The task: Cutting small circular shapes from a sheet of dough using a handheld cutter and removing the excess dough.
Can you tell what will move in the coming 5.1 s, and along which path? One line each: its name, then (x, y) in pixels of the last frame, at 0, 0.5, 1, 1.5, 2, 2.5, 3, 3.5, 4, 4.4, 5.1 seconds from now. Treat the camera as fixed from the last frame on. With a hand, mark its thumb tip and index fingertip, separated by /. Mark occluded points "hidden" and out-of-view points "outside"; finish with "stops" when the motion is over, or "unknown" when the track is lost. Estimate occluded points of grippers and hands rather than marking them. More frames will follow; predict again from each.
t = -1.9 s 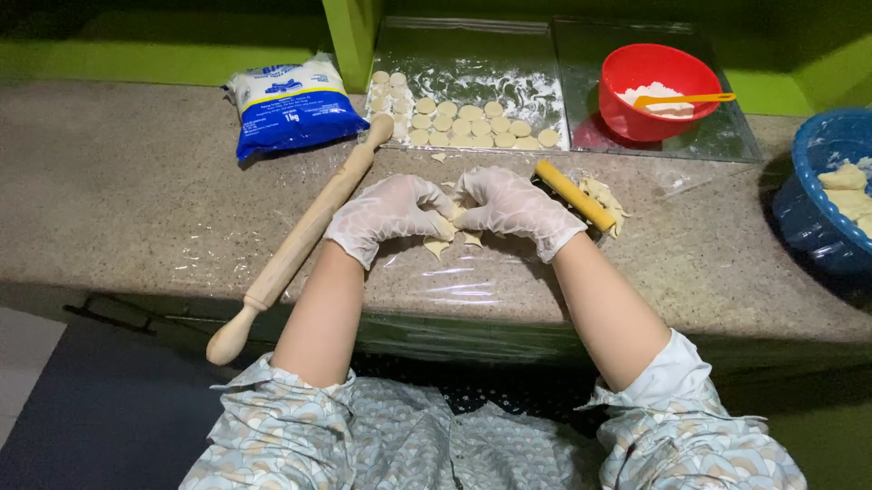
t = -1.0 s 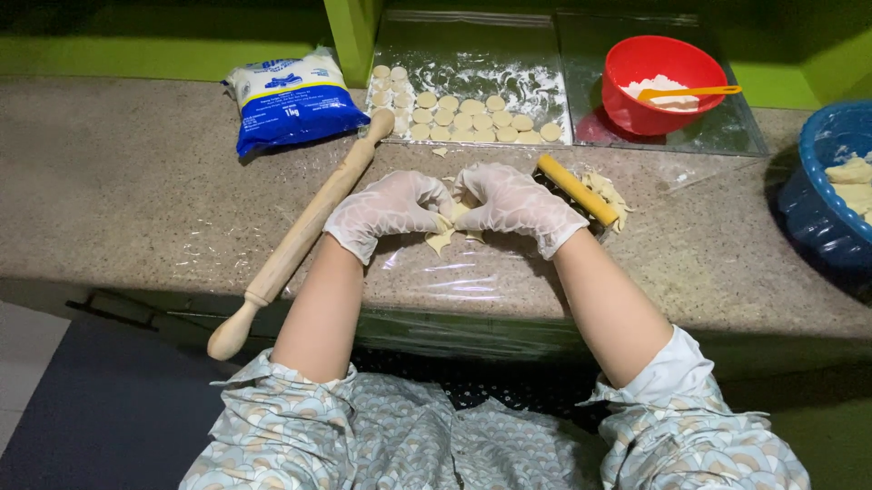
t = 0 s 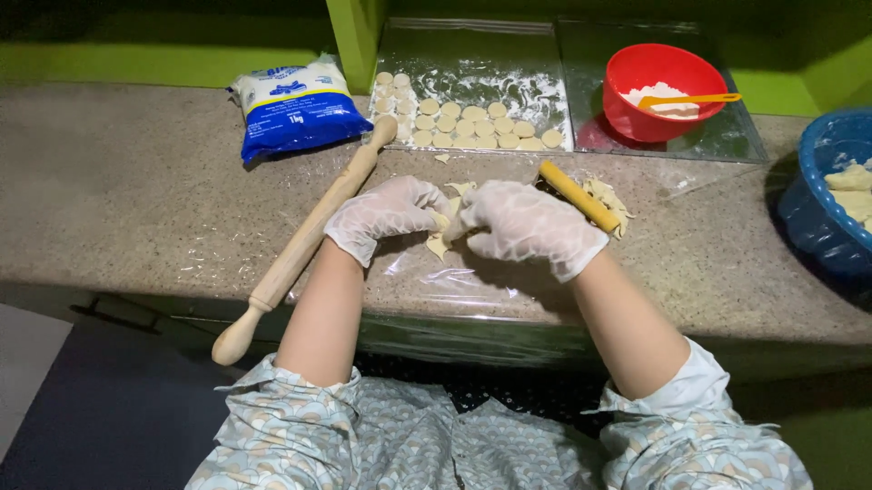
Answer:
small round dough disc: hidden hidden hidden hidden hidden hidden hidden (436, 208) (463, 187) (467, 187) (474, 193)
left hand: (438, 240)/(446, 231) (438, 239)/(448, 228) (438, 233)/(450, 221) (445, 245)/(446, 230) (441, 241)/(443, 233) (437, 237)/(438, 232) (434, 240)/(436, 236) (452, 215)/(456, 217) (457, 181)/(461, 176) (463, 177)/(467, 167) (462, 181)/(465, 179)
right hand: (466, 254)/(458, 249) (480, 258)/(468, 251) (484, 260)/(463, 248) (478, 253)/(463, 242) (459, 237)/(462, 237) (477, 246)/(459, 244) (458, 250)/(461, 247) (479, 232)/(467, 240) (464, 189)/(459, 177) (465, 188)/(467, 174) (465, 184)/(468, 181)

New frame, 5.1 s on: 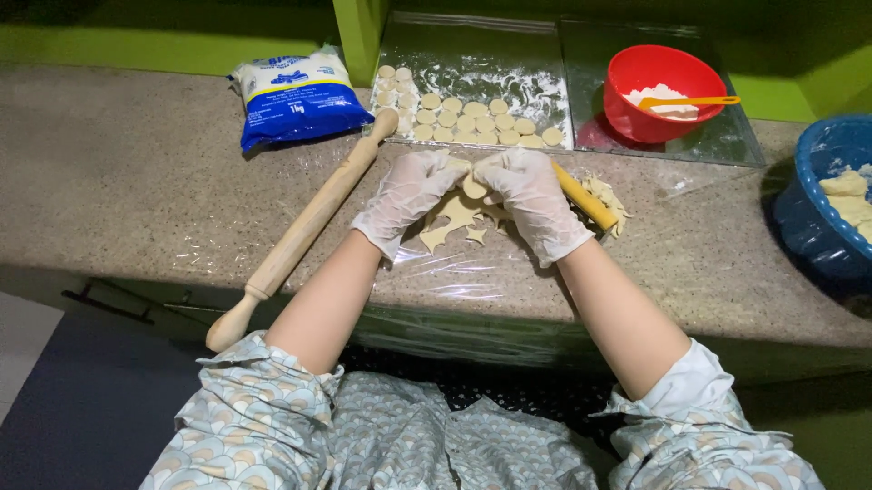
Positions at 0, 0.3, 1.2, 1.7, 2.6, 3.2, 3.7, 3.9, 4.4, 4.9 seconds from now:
metal dough cutter with yellow handle: (585, 199) (585, 199) (585, 199) (585, 199) (532, 178) (477, 191) (545, 158) (539, 158) (557, 177) (557, 177)
dough sheet with cut-out holes: (459, 215) (459, 215) (459, 215) (459, 215) (459, 215) (459, 215) (470, 202) (472, 199) (437, 148) (446, 152)
small round dough disc: (474, 185) (472, 184) (542, 95) (520, 108) stops
left hand: (462, 173)/(465, 170) (467, 180)/(468, 175) (451, 157)/(440, 185) (449, 155)/(448, 173) (449, 183)/(451, 186) (440, 177)/(437, 183) (467, 214)/(459, 199) (478, 197)/(472, 177) (442, 139)/(434, 120) (447, 145)/(439, 128)
right hand: (466, 175)/(469, 173) (459, 174)/(466, 170) (534, 91)/(532, 85) (538, 101)/(528, 97) (534, 182)/(533, 155) (503, 191)/(499, 186) (552, 164)/(561, 147) (545, 166)/(546, 144) (624, 166)/(608, 155) (597, 228)/(598, 183)

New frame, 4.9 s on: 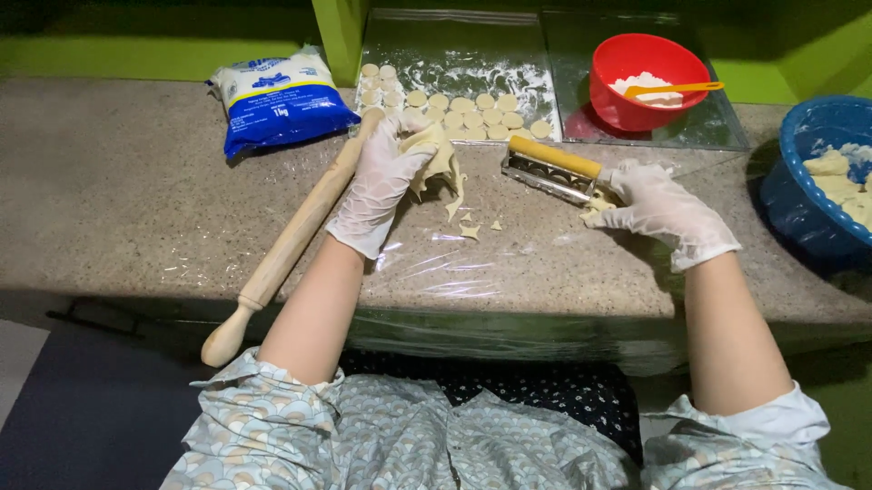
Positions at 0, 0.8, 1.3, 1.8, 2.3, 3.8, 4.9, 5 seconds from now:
dough sheet with cut-out holes: (436, 154) (431, 155) (420, 148) (426, 155) (435, 160) (444, 166) (466, 209) (476, 203)
clump of dough scraps: (599, 207) (539, 196) (452, 200) (454, 234) (465, 238) (611, 144) (588, 153) (590, 165)
left hand: (435, 146)/(426, 128) (431, 140)/(417, 120) (424, 130)/(409, 112) (424, 137)/(410, 118) (438, 150)/(426, 130) (451, 162)/(439, 133) (450, 190)/(464, 177) (461, 190)/(476, 176)
right hand: (588, 221)/(587, 175) (521, 210)/(525, 190) (440, 228)/(447, 191) (458, 255)/(445, 240) (476, 249)/(470, 253) (576, 144)/(597, 145) (593, 152)/(572, 135) (601, 122)/(581, 108)

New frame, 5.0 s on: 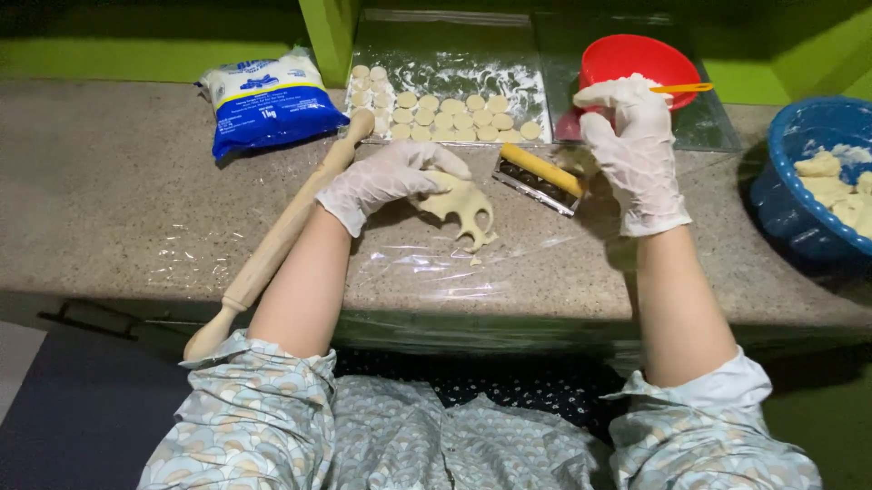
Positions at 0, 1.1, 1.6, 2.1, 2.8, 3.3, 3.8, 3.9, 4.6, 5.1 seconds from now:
metal dough cutter with yellow handle: (540, 178) (540, 178) (521, 165) (482, 196) (481, 192) (478, 195) stops
dough sheet with cut-out holes: (458, 203) (461, 214) (459, 221) stops
left hand: (449, 189)/(464, 175) (443, 197)/(444, 174) (441, 197)/(446, 177) (439, 193)/(446, 176) (438, 193)/(446, 179) (447, 176)/(452, 171) (463, 187)/(471, 172) (466, 191)/(472, 176) (475, 206)/(475, 185) (464, 196)/(469, 180)
right hand: (589, 121)/(568, 107) (494, 202)/(492, 195) (517, 171)/(535, 176) (480, 183)/(511, 197) (486, 188)/(496, 178) (484, 195)/(496, 182) (493, 193)/(504, 182) (494, 198)/(508, 186) (488, 203)/(504, 190) (489, 202)/(510, 195)

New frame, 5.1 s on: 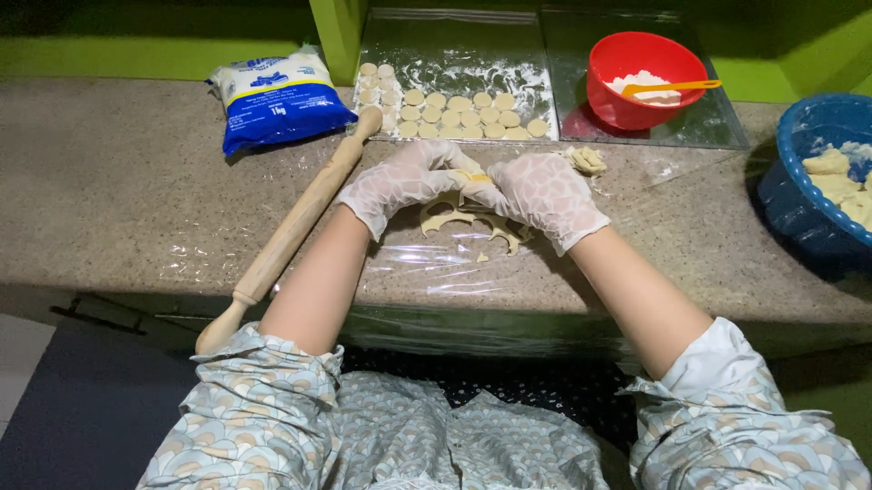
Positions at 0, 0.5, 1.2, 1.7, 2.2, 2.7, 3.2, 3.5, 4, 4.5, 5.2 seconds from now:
metal dough cutter with yellow handle: (484, 191) (483, 192) (492, 179) (513, 158) (520, 156) (554, 162) stops
dough sheet with cut-out holes: (470, 218) (470, 218) (472, 212) (475, 209) (481, 205) (466, 206) (459, 207) (457, 207) (454, 204) (471, 210) (477, 207)
left hand: (474, 190)/(479, 174) (456, 172)/(473, 165) (454, 199)/(456, 194) (456, 199)/(456, 198) (466, 193)/(468, 189) (471, 191)/(470, 157) (472, 195)/(469, 166) (464, 187)/(467, 163) (461, 197)/(471, 166) (458, 203)/(471, 185) (479, 208)/(480, 196)
right hand: (497, 197)/(517, 191) (492, 190)/(508, 189) (493, 166)/(517, 189) (525, 141)/(540, 172) (522, 143)/(530, 128) (471, 212)/(464, 182) (468, 214)/(474, 201) (469, 214)/(478, 205) (472, 214)/(475, 205) (499, 191)/(482, 186) (486, 207)/(482, 194)

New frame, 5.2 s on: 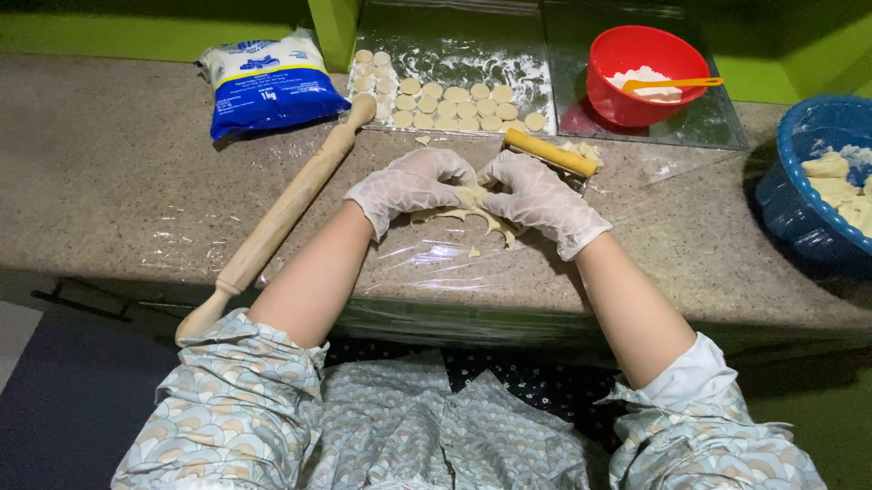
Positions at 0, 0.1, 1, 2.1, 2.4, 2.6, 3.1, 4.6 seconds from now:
left hand: (473, 204)/(474, 192) (470, 204)/(472, 193) (464, 206)/(472, 191) (465, 200)/(459, 203) (459, 200)/(457, 202) (470, 202)/(464, 202) (461, 203)/(459, 203) (462, 209)/(464, 187)
right hand: (480, 203)/(477, 189) (483, 205)/(476, 192) (485, 200)/(494, 194) (474, 208)/(475, 200) (476, 209)/(472, 201) (477, 209)/(475, 203) (476, 209)/(473, 199) (464, 208)/(466, 197)

